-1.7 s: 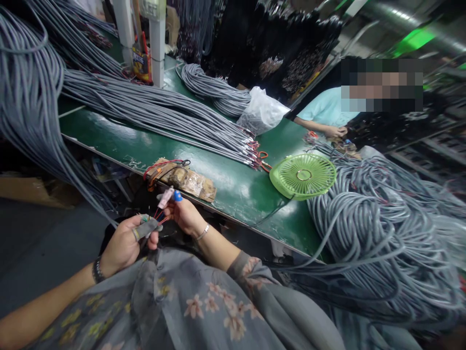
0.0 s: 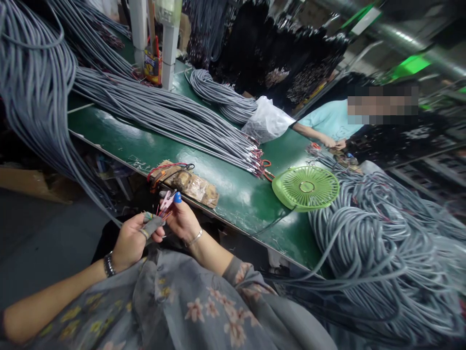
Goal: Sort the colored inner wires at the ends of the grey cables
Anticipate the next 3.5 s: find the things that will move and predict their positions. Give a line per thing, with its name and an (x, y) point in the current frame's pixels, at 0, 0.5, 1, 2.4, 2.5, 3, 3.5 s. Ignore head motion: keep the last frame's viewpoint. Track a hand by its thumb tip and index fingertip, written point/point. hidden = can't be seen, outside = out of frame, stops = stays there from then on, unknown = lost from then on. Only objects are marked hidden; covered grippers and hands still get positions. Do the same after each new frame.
left hand: (163, 222)/(160, 227) (160, 227)/(157, 232) (161, 233)/(159, 238) (167, 223)/(159, 232) (167, 223)/(158, 232) (160, 226)/(155, 231) (164, 222)/(158, 230)
right hand: (172, 186)/(163, 199) (178, 187)/(162, 204) (156, 223)/(159, 222) (170, 186)/(163, 198) (171, 186)/(163, 199) (169, 190)/(163, 202) (168, 192)/(164, 200)

